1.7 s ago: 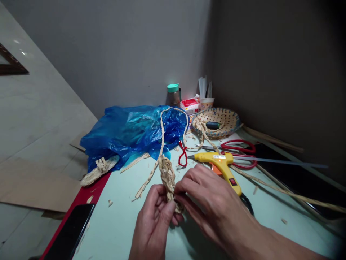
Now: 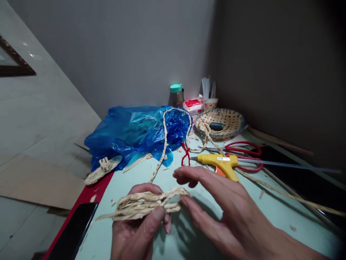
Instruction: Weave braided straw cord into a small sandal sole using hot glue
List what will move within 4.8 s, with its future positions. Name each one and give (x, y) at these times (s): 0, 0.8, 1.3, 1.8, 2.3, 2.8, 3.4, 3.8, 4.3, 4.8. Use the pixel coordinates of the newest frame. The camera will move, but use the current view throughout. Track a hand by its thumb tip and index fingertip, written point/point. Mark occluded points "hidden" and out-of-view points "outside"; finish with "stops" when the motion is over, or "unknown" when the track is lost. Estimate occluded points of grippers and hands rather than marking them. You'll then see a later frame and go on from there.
braided straw sandal sole (unfinished): (150, 204) (150, 228) (148, 208) (151, 207) (148, 206) (158, 209) (159, 201) (164, 194) (166, 192) (167, 193)
right hand: (186, 193)/(177, 177) (187, 198)/(179, 201) (189, 189)/(172, 192) (180, 205)/(171, 220) (167, 212)/(180, 249) (170, 224)/(170, 205) (177, 222)/(176, 231) (178, 204)/(177, 219) (180, 202)/(180, 216) (184, 203)/(182, 219)

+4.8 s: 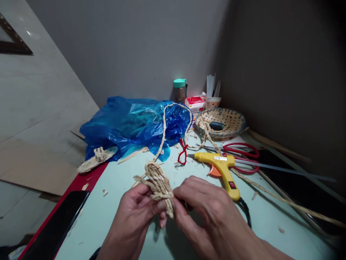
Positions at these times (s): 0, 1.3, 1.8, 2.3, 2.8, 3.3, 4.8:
braided straw sandal sole (unfinished): (161, 187) (152, 185) (159, 191) (159, 188) (163, 179) (164, 185) (178, 185)
left hand: (175, 196)/(168, 195) (157, 186)/(155, 179) (167, 191)/(165, 183) (164, 186)/(162, 180) (169, 184)/(172, 175) (169, 188)/(169, 182) (165, 189)/(171, 181)
right hand: (177, 198)/(173, 214) (166, 207)/(164, 200) (162, 200)/(167, 233) (162, 218)/(153, 201) (165, 202)/(157, 194) (177, 170)/(178, 173) (184, 161)/(183, 177)

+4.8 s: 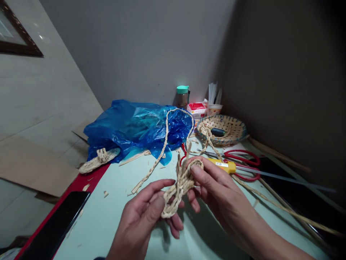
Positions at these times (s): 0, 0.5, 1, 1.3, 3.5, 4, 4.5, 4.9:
braided straw sandal sole (unfinished): (182, 188) (176, 198) (168, 205) (169, 210) (153, 192) (150, 191) (154, 194) (160, 197)
large red-handled scissors: (237, 163) (237, 163) (237, 163) (237, 163) hidden hidden (211, 216) (209, 221)
left hand: (169, 192)/(174, 184) (176, 197)/(173, 198) (180, 205)/(173, 204) (183, 203)/(179, 203) (153, 182)/(155, 184) (152, 184)/(154, 183) (158, 192)/(158, 191) (163, 199)/(165, 198)
right hand: (188, 165)/(186, 181) (186, 178)/(185, 176) (175, 199)/(169, 202) (178, 201)/(170, 201) unknown

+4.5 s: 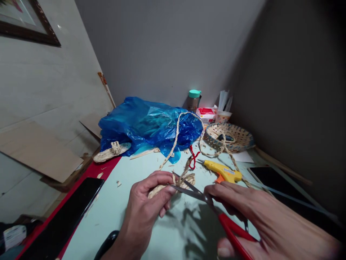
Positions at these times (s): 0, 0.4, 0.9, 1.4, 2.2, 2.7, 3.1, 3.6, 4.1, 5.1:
braided straw sandal sole (unfinished): (173, 186) (178, 190) (180, 194) (184, 193) (179, 197) (185, 203) (185, 203) (183, 200) (191, 195) (182, 183)
large red-handled scissors: (219, 212) (217, 215) (232, 217) (243, 191) (257, 159) stops
left hand: (176, 185)/(177, 184) (180, 191)/(182, 191) (184, 190)/(184, 194) (182, 184)/(184, 186) (188, 191)/(186, 184) (186, 187)/(185, 183) (184, 188)/(187, 184) (186, 188)/(185, 185) (189, 198)/(187, 187) (182, 183)/(173, 178)
right hand: (217, 240)/(211, 193) (213, 240)/(207, 206) (232, 210)/(221, 207) unknown

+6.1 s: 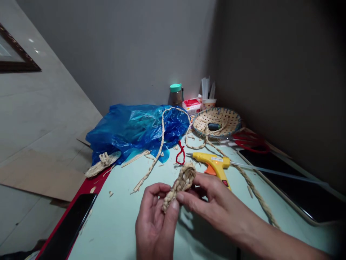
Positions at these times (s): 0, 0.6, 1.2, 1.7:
braided straw sandal sole (unfinished): (180, 187) (173, 192) (158, 191) (157, 194)
left hand: (178, 192)/(166, 188) (179, 196)/(172, 190) (175, 193)/(171, 194) (175, 193)/(168, 195)
right hand: (179, 192)/(181, 201) (179, 195)/(172, 187) (176, 195)/(180, 214) (174, 194)/(178, 219)

